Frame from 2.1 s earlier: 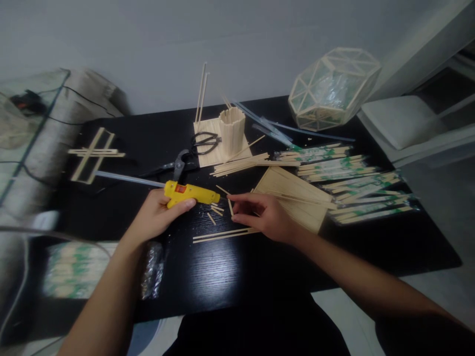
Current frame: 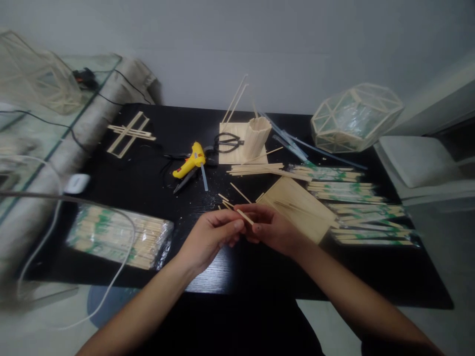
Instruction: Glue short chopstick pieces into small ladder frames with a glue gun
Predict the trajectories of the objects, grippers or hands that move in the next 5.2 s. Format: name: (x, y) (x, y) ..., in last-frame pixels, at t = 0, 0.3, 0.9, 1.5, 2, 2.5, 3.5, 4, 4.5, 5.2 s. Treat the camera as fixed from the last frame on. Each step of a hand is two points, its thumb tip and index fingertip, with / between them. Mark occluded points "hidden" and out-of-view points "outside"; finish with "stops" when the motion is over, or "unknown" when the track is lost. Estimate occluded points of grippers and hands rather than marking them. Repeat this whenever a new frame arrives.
short chopstick piece: (244, 217) (244, 218) (237, 216) (234, 216) (231, 218) (229, 222) (211, 227) stops
left hand: (246, 223)/(245, 224) (246, 221)/(245, 227) (236, 217)/(235, 217) (228, 219)/(226, 216) (221, 220)/(221, 211) (220, 222)/(220, 221) (198, 227)/(197, 233) stops
right hand: (252, 231)/(237, 209) (250, 233)/(234, 210) (240, 228)/(242, 219) (240, 224)/(241, 223) (238, 227)/(239, 225) (235, 229)/(237, 227) (225, 241)/(214, 239) stops

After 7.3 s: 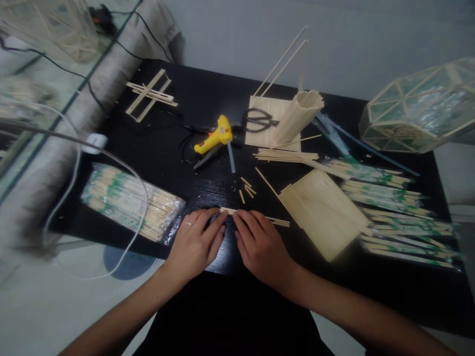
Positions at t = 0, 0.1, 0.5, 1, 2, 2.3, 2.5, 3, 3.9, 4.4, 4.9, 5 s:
left hand: (220, 227)/(227, 213) (220, 227)/(228, 213) (221, 228)/(228, 213) (220, 228)/(229, 213) (216, 212)/(217, 215) (217, 213)/(218, 215) (217, 213)/(218, 215) (217, 212)/(217, 214) (219, 208)/(221, 209) stops
right hand: (239, 231)/(232, 214) (239, 232)/(232, 215) (239, 232)/(232, 215) (239, 232)/(232, 215) (239, 232)/(232, 215) (238, 231)/(232, 215) (238, 232)/(232, 214) (238, 232)/(231, 215) (243, 222)/(234, 213) (237, 211)/(234, 215) stops

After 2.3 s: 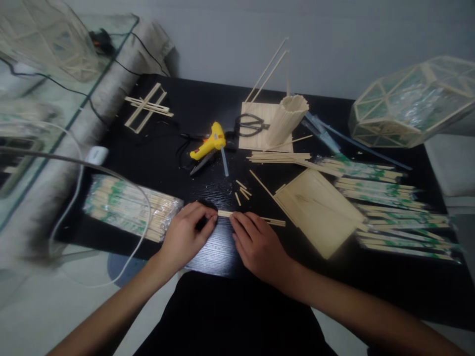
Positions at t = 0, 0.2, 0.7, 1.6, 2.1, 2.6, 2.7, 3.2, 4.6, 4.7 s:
left hand: (214, 216)/(215, 218) (214, 216)/(215, 218) (214, 215)/(215, 218) (216, 211)/(218, 213) (216, 211)/(218, 212) (215, 214)/(220, 213) (215, 214)/(220, 213) (216, 213)/(219, 215) (211, 151)/(208, 140) (212, 151)/(209, 141)
right hand: (235, 233)/(229, 217) (236, 234)/(229, 217) (236, 234)/(228, 217) (239, 223)/(231, 215) (234, 214)/(231, 218) (234, 213)/(231, 219) (234, 215)/(231, 219) stops

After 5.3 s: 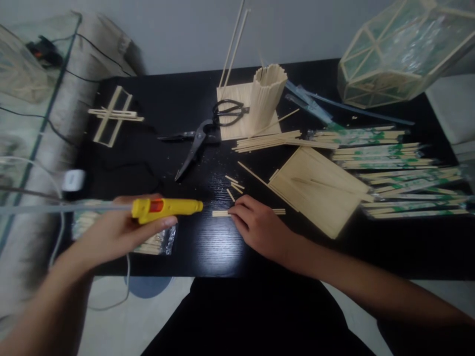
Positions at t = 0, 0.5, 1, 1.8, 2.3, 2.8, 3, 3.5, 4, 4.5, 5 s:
yellow hot glue gun: (163, 209) (175, 218) (178, 218) (187, 217) (192, 217) (194, 218) (191, 218) (194, 218) (196, 219) (191, 218) (191, 218)
left hand: (172, 218)/(165, 217) (180, 227)/(168, 231) (185, 227)/(172, 232) (193, 225)/(179, 231) (198, 225)/(182, 231) (199, 225)/(183, 231) (198, 225)/(183, 231) (199, 227)/(185, 230) (200, 226)/(186, 231) (196, 226)/(183, 232) (197, 225)/(182, 230)

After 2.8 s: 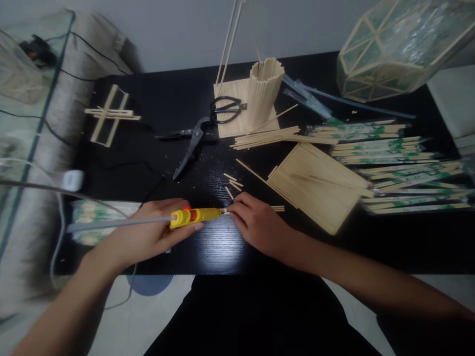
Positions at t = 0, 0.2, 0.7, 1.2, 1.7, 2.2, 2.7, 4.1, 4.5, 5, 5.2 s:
yellow hot glue gun: (192, 217) (190, 216) (193, 216) (194, 217) (190, 217) (189, 216) (194, 214) (183, 213) (179, 212) (183, 212) (189, 212)
left hand: (198, 223)/(182, 230) (196, 223)/(182, 230) (197, 225)/(184, 229) (199, 224)/(185, 229) (195, 225)/(182, 230) (195, 223)/(181, 228) (199, 221)/(187, 226) (187, 224)/(174, 230) (184, 224)/(172, 230) (188, 224)/(180, 229) (194, 223)/(184, 227)

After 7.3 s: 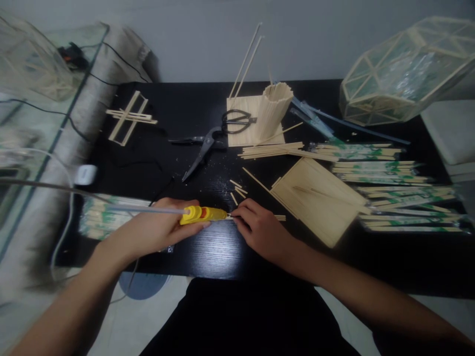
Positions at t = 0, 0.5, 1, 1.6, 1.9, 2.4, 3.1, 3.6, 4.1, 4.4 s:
yellow hot glue gun: (201, 215) (202, 218) (200, 217) (187, 216) (186, 216) (184, 216) (187, 213) stops
left hand: (203, 224)/(194, 226) (204, 226)/(196, 227) (202, 226)/(194, 228) (190, 225)/(181, 231) unknown

